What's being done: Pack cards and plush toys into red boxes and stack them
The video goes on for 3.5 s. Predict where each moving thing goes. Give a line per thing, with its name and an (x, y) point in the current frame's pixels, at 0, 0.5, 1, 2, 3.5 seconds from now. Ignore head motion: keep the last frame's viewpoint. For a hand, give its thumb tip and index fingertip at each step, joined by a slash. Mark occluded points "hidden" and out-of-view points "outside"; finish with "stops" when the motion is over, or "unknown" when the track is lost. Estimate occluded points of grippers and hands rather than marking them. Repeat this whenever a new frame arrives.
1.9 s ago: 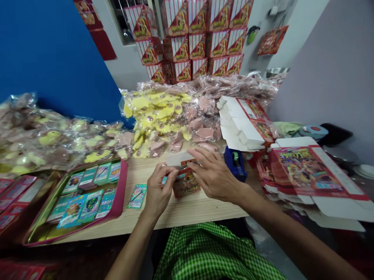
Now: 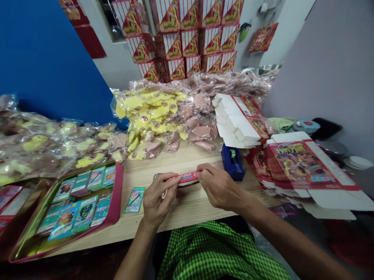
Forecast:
red toy box: (186, 180) (188, 178) (203, 178) (198, 176) (201, 174)
left hand: (173, 186)/(181, 180) (180, 188)/(187, 180) (191, 184)/(198, 176) stops
right hand: (203, 180)/(197, 185) (205, 182)/(194, 182) (237, 166)/(236, 168) (196, 179)/(196, 158) (199, 179)/(199, 159)

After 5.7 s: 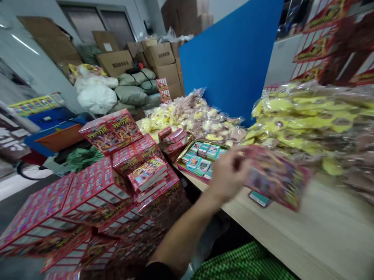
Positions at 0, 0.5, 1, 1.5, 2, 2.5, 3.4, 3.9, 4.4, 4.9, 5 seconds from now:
red toy box: (275, 177) (151, 169) hidden hidden hidden hidden hidden hidden hidden hidden hidden
red toy box: hidden hidden (357, 270) (342, 246) outside outside outside outside outside (370, 241) (370, 241)
left hand: (250, 162)/(254, 153) (189, 176)/(184, 171) outside (353, 242)/(339, 233) (299, 231)/(293, 226) (295, 237)/(294, 238) (296, 246)/(295, 248) (291, 266)/(300, 259) (333, 224)/(364, 227) (339, 232)/(363, 238) (338, 231)/(361, 237)

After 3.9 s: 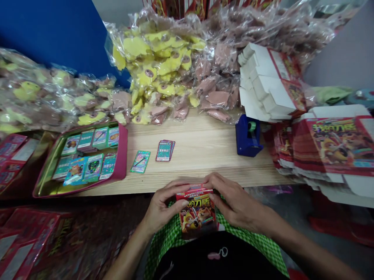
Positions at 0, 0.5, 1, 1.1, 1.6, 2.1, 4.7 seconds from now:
red toy box: (196, 211) (204, 149) (206, 150) (206, 150) (205, 149) (203, 145) hidden
left hand: (187, 198)/(191, 187) (190, 154)/(197, 147) (196, 155)/(203, 151) (196, 154)/(203, 151) (197, 155)/(203, 151) (195, 153)/(200, 147) unknown
right hand: (210, 192)/(205, 196) (260, 145)/(257, 145) (254, 149)/(253, 157) (253, 151)/(252, 159) (227, 157)/(217, 155) (201, 147)/(201, 126) (138, 91)/(141, 87)

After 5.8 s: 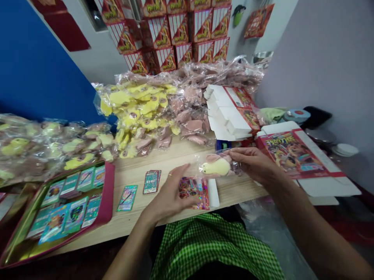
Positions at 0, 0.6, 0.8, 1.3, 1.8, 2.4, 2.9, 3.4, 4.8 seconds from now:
red toy box: (195, 193) (192, 186) (185, 180) (173, 174) (179, 174) (183, 174) (183, 174) (190, 174) (174, 171)
bagged yellow and pink plush toy: (217, 166) (204, 173) hidden hidden hidden hidden hidden hidden hidden
dark-bordered trading card: (151, 182) (151, 182) (151, 182) (151, 182) (151, 182) (151, 181) (151, 166) (192, 143) hidden
teal-bordered trading card: (127, 198) (127, 198) (127, 198) (127, 198) (127, 198) (130, 191) (120, 186) (187, 147) hidden
left hand: (195, 193)/(190, 165) (195, 197)/(184, 164) (196, 192)/(170, 163) (171, 179)/(151, 169) (156, 171)/(149, 161) (128, 198)/(133, 194) (118, 194)/(125, 192) (181, 162)/(176, 158) (159, 175)/(162, 167)
right hand: (226, 156)/(219, 158) (209, 161)/(205, 165) (206, 158)/(200, 152) (190, 172)/(185, 159) (192, 158)/(188, 156) (154, 192)/(148, 184) (156, 171)/(151, 168) (197, 141)/(187, 137) (191, 170)/(179, 164)

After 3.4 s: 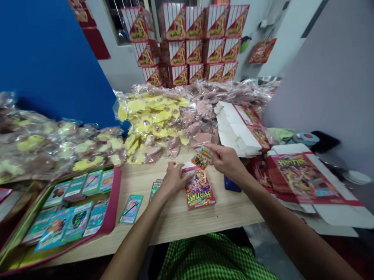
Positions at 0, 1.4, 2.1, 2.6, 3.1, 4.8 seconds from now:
red toy box: (199, 187) (188, 184) (184, 189) (207, 208) (210, 207) (191, 188)
left hand: (190, 174)/(184, 169) (173, 187)/(176, 179) (178, 197)/(187, 188) (194, 222)/(206, 214) (201, 218)/(210, 213) (184, 197)/(182, 178)
right hand: (210, 155)/(200, 150) (205, 185)/(195, 178) (208, 190)/(199, 192) (243, 182)/(240, 181) (241, 189)/(244, 198) unknown

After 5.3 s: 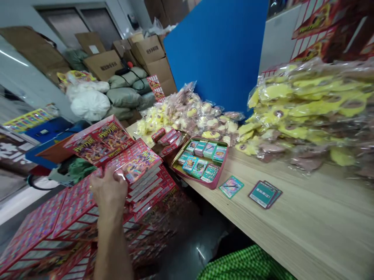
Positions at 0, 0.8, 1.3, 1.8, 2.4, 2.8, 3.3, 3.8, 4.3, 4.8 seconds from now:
left hand: (115, 170)/(115, 166) outside (368, 279)/(324, 227) (314, 249)/(304, 228) (333, 268)/(329, 258) outside outside outside outside outside

